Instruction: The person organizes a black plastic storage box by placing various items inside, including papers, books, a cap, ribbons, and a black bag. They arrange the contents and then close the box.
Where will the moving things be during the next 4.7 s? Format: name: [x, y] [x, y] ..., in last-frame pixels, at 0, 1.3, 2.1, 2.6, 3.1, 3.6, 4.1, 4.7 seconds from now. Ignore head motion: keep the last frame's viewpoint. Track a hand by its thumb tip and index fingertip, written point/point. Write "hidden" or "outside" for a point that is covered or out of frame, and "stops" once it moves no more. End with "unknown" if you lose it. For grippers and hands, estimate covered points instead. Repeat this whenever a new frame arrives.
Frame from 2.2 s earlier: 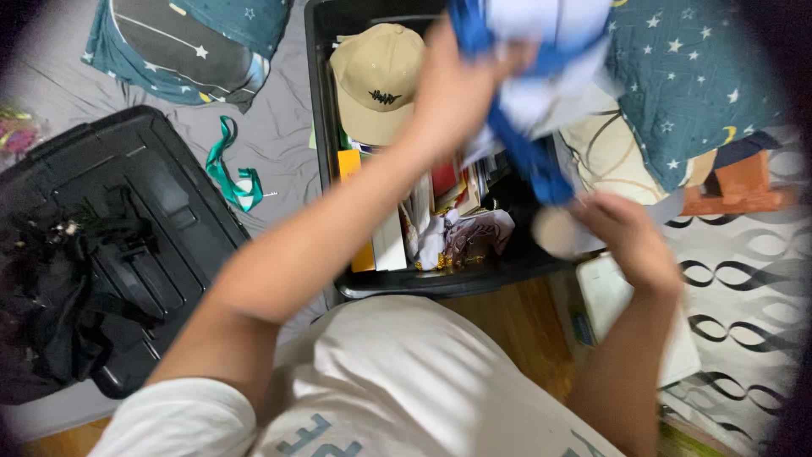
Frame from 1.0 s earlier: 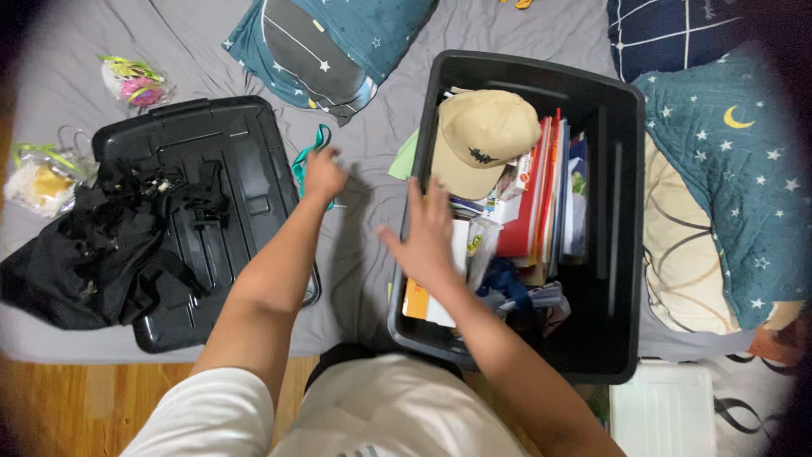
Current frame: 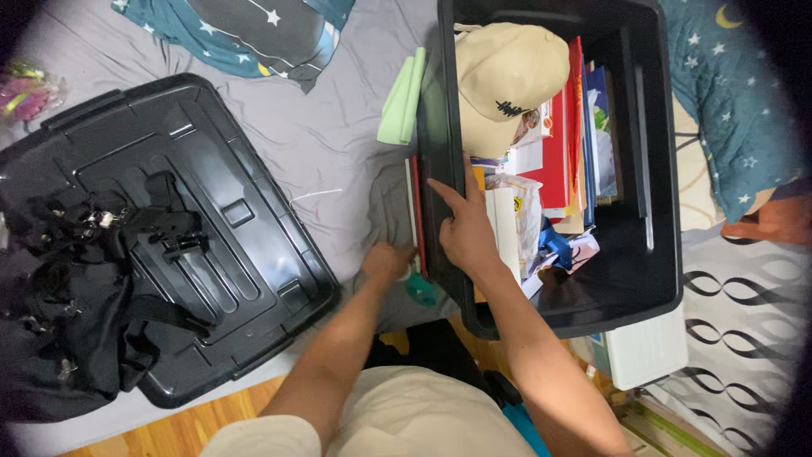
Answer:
teal ribbon medal: [417, 284] hidden [331, 239] outside [727, 417] [731, 456] stops
folded light green cloth: [402, 99] [381, 67] outside outside outside [807, 406] outside [669, 365]
red and white sticks: [415, 213] [361, 119] [325, 226] outside [693, 277] [580, 250] [671, 124] [654, 139]
black plastic storage box: [556, 165] [514, 162] [559, 196] stops
left hand: [412, 247]/[388, 242] [371, 133]/[354, 111] [344, 156]/[335, 124] [635, 236]/[626, 225] [619, 257]/[618, 252] [527, 186]/[540, 191] [611, 20]/[601, 13] [608, 119]/[593, 116]
right hand: [454, 221]/[429, 180] [406, 231]/[387, 197] [394, 187]/[419, 149] outside [704, 272]/[687, 256] [585, 273]/[585, 258] [631, 288]/[642, 275] [553, 304]/[548, 286]

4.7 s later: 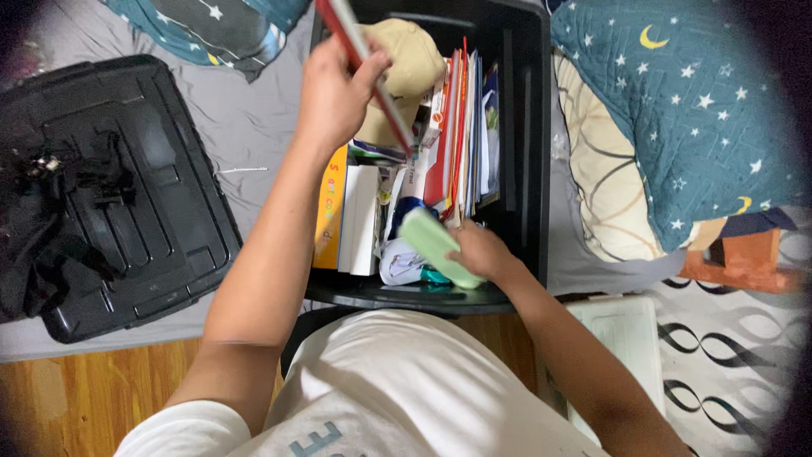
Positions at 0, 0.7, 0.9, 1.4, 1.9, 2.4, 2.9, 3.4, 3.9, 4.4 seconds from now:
folded light green cloth: [439, 248] [464, 268] stops
red and white sticks: [365, 66] [495, 271] [465, 285] [415, 277] [373, 280] [353, 282] stops
black cloth bag: [28, 254] [28, 254] [28, 254] [28, 254] [28, 254] outside outside outside [80, 154] [97, 175]
left hand: [382, 69]/[378, 70] [477, 286]/[477, 280] [443, 291]/[450, 285] [451, 292]/[447, 290] [290, 149]/[298, 146] outside outside outside outside outside
right hand: [452, 259]/[452, 246] [507, 249]/[492, 245] [505, 210]/[495, 205] [422, 260]/[425, 251] [413, 260]/[412, 250] [408, 198]/[425, 183] [155, 128]/[151, 100] [46, 166]/[49, 110] [139, 155]/[131, 123] [96, 183]/[94, 168]

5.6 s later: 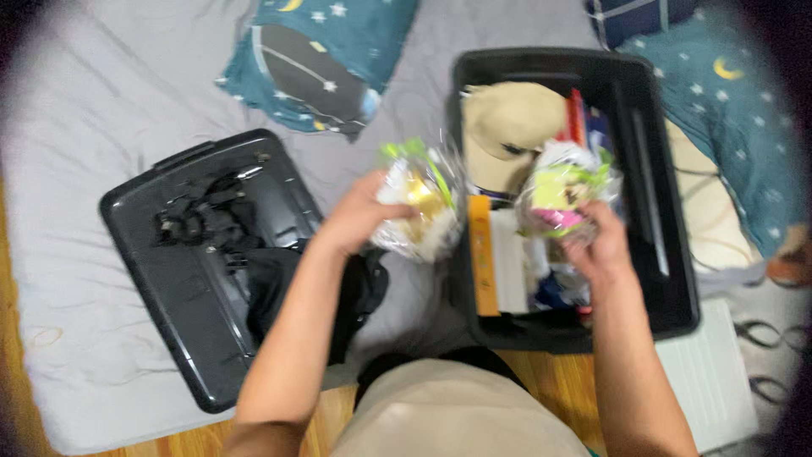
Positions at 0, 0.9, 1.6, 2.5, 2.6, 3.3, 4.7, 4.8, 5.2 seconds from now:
gold and white rosette in clear wrap: [421, 203] [603, 314] [582, 314] [558, 325] stops
pink and white rosette in clear wrap: [565, 193] [632, 319] [598, 309] [574, 321] [596, 328] stops
black suspenders with metal clips: [206, 213] [206, 213] [206, 213] [206, 213] [206, 213] [197, 234] [515, 214] [540, 217] [645, 221]
left hand: [415, 202]/[420, 181] [608, 306]/[596, 268] [554, 309]/[548, 297] [382, 240]/[383, 228] [307, 241]/[302, 228] [231, 267]/[196, 202] [405, 277]/[393, 237] [419, 286]/[383, 219] [506, 294]/[488, 263]
right hand: [580, 201]/[566, 191] [715, 270]/[683, 259] [578, 329]/[570, 280] [557, 305]/[551, 275] [534, 289]/[530, 247] [451, 349]/[452, 307] [622, 177]/[591, 184] [649, 174]/[605, 175] [780, 226]/[755, 229]

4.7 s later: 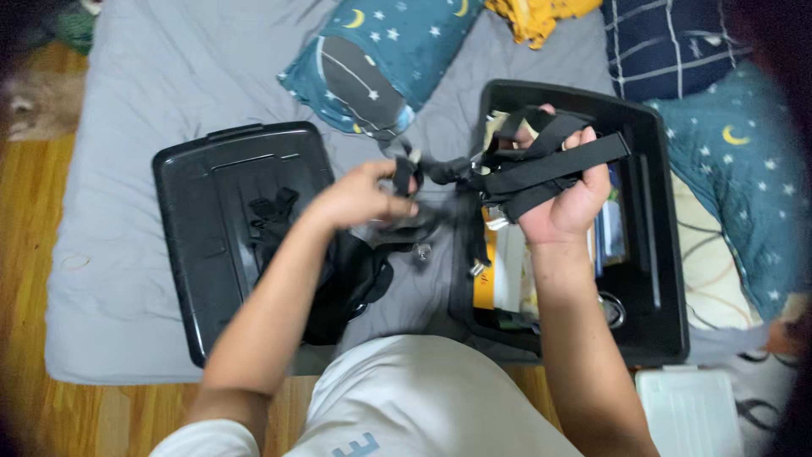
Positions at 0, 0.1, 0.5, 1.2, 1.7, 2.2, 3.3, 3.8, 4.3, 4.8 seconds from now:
black cloth bag: [332, 286] [332, 286] [332, 286] [332, 286] [332, 286] [332, 286] [332, 286] [332, 286] [309, 255] [366, 128]
black suspenders with metal clips: [507, 171] [527, 178] [605, 181] [634, 107] [669, 197] [728, 262] [533, 310] [508, 314] [523, 304] [554, 304]
left hand: [410, 213]/[407, 185] [423, 231]/[402, 175] [495, 244]/[486, 224] [683, 76]/[707, 72] [546, 201]/[525, 127] [659, 290]/[664, 246] [524, 334]/[528, 334] [443, 225]/[447, 212] [331, 295]/[309, 275] [357, 130]/[364, 91]
right hand: [589, 133]/[562, 137] [610, 130]/[572, 127] [707, 169]/[685, 170] [491, 192]/[526, 149] [764, 199]/[747, 161] [802, 258]/[791, 256] [554, 332]/[548, 296] [511, 345]/[503, 327] [533, 321]/[535, 313] [402, 216]/[438, 132]

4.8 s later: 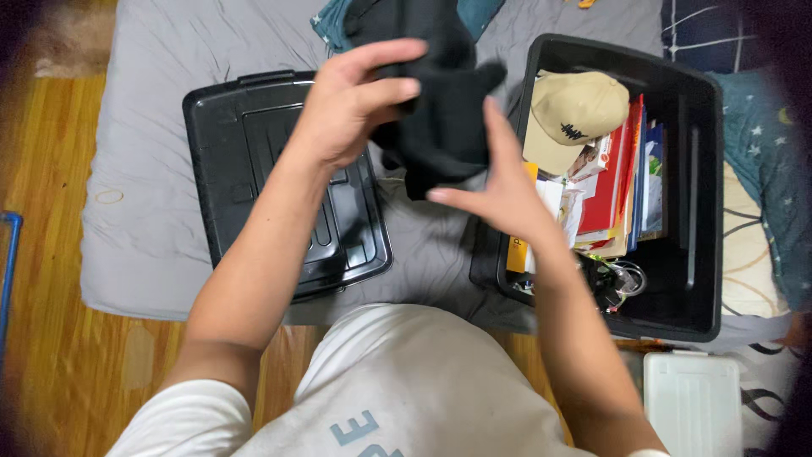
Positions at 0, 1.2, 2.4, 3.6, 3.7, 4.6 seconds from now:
black cloth bag: [425, 95] [454, 231] [500, 218] [441, 143] [485, 171] [422, 113]
small black bow tie: hidden [376, 146] [437, 166] hidden hidden hidden
left hand: [412, 96]/[421, 54] [363, 152]/[357, 131] [456, 201]/[480, 160] outside/[517, 18] [591, 18]/[591, 34] [361, 19]/[352, 16]
right hand: [442, 191]/[489, 104] [441, 266]/[455, 255] [527, 134]/[512, 149] [390, 156]/[390, 135] [386, 163]/[382, 146] [491, 104]/[482, 94]

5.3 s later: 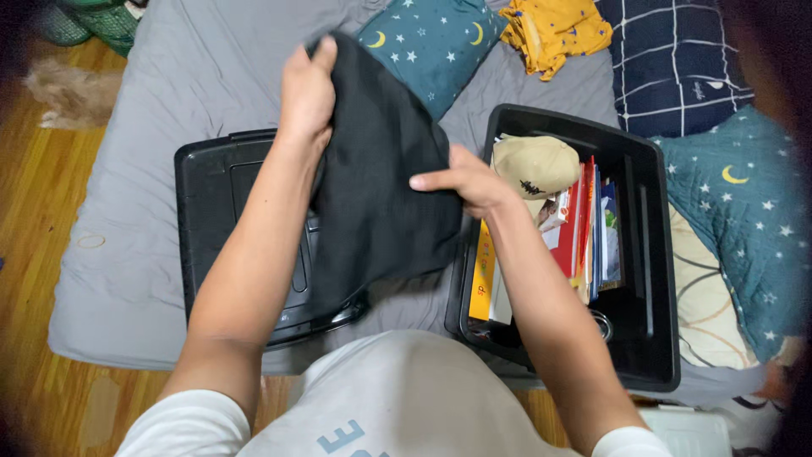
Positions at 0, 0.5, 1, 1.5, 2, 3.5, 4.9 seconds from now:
black cloth bag: [378, 178] [411, 134] [425, 187] [471, 295] [452, 327] [464, 114] [531, 318]
left hand: [328, 34]/[339, 32] [360, 66]/[379, 76] [398, 119]/[402, 86] [510, 278]/[529, 239] [435, 278]/[459, 300] [464, 180]/[471, 156] [546, 316]/[560, 262]
right hand: [424, 176]/[413, 132] [462, 159]/[474, 96] [474, 148]/[488, 122] [512, 206]/[489, 172] [552, 298]/[519, 241] [475, 138]/[478, 120] [545, 330]/[566, 261]

